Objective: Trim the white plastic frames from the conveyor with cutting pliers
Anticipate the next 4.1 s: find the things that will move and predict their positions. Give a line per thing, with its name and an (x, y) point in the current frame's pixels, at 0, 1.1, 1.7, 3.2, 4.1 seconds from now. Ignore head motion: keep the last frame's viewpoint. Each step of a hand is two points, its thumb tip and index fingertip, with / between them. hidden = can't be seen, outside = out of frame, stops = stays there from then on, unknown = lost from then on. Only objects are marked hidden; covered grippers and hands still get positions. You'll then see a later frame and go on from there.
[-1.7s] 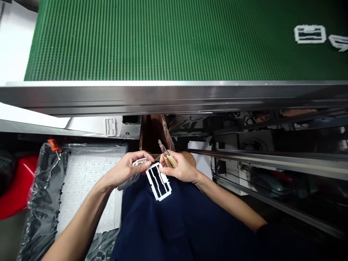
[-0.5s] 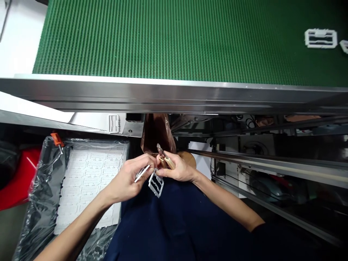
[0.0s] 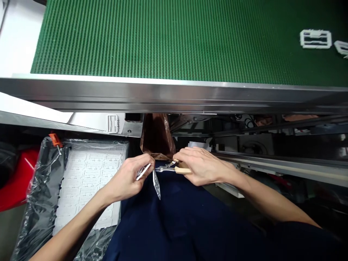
cutting pliers with tan handles: (173, 167) (174, 168) (175, 153) (176, 156) (179, 150)
white plastic frame: (157, 184) (158, 188) (157, 185) (152, 170) (150, 160)
left hand: (138, 178)/(149, 175) (144, 178)/(152, 177) (158, 166)/(155, 171) (150, 156)/(162, 156) (143, 144)/(157, 143)
right hand: (187, 171)/(180, 167) (188, 167)/(185, 166) (172, 161)/(175, 159) (182, 159)/(178, 153) (173, 155)/(174, 153)

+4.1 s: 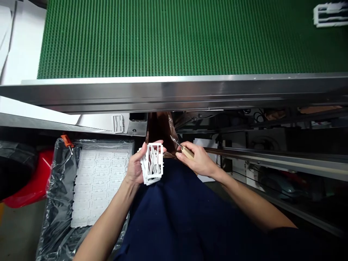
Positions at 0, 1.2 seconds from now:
cutting pliers with tan handles: (183, 149) (179, 155)
right hand: (178, 154)/(179, 151) (174, 161)/(176, 159)

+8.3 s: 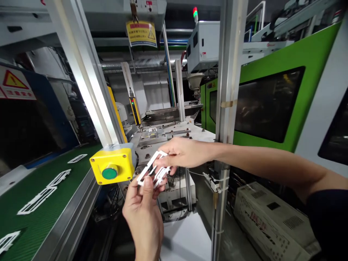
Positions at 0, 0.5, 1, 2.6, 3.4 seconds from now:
right hand: (155, 154)/(153, 160) (152, 136)/(154, 135) (147, 132)/(149, 131) outside unknown

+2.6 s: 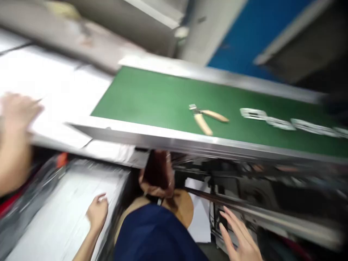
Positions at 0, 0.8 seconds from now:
left hand: (108, 192)/(106, 191) (114, 198)/(111, 198)
right hand: (225, 229)/(222, 213) (168, 204)/(168, 197)

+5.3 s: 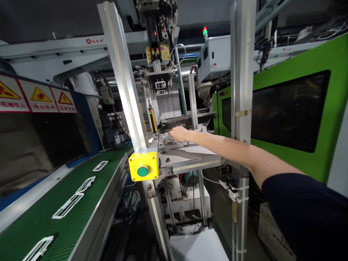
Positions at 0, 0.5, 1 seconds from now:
right hand: (174, 139)/(172, 136) (169, 141)/(169, 139) (166, 131)/(165, 128)

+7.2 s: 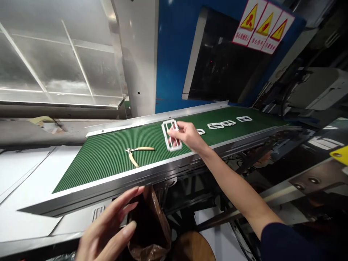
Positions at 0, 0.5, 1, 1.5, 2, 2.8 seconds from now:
cutting pliers with tan handles: (135, 154) (135, 154) (132, 157) (146, 209) (149, 239) (153, 243)
white plastic frame: (172, 135) outside outside outside (130, 256) outside
left hand: (132, 218)/(130, 190) (96, 252)/(108, 238) (89, 257)/(108, 238) (101, 250)/(115, 232) (121, 239)/(131, 228) (126, 250)/(124, 257)
right hand: (168, 138)/(168, 139) (122, 200)/(124, 199) (128, 170)/(136, 158) (146, 212)/(140, 216) (141, 258)/(143, 243) outside/(148, 251)

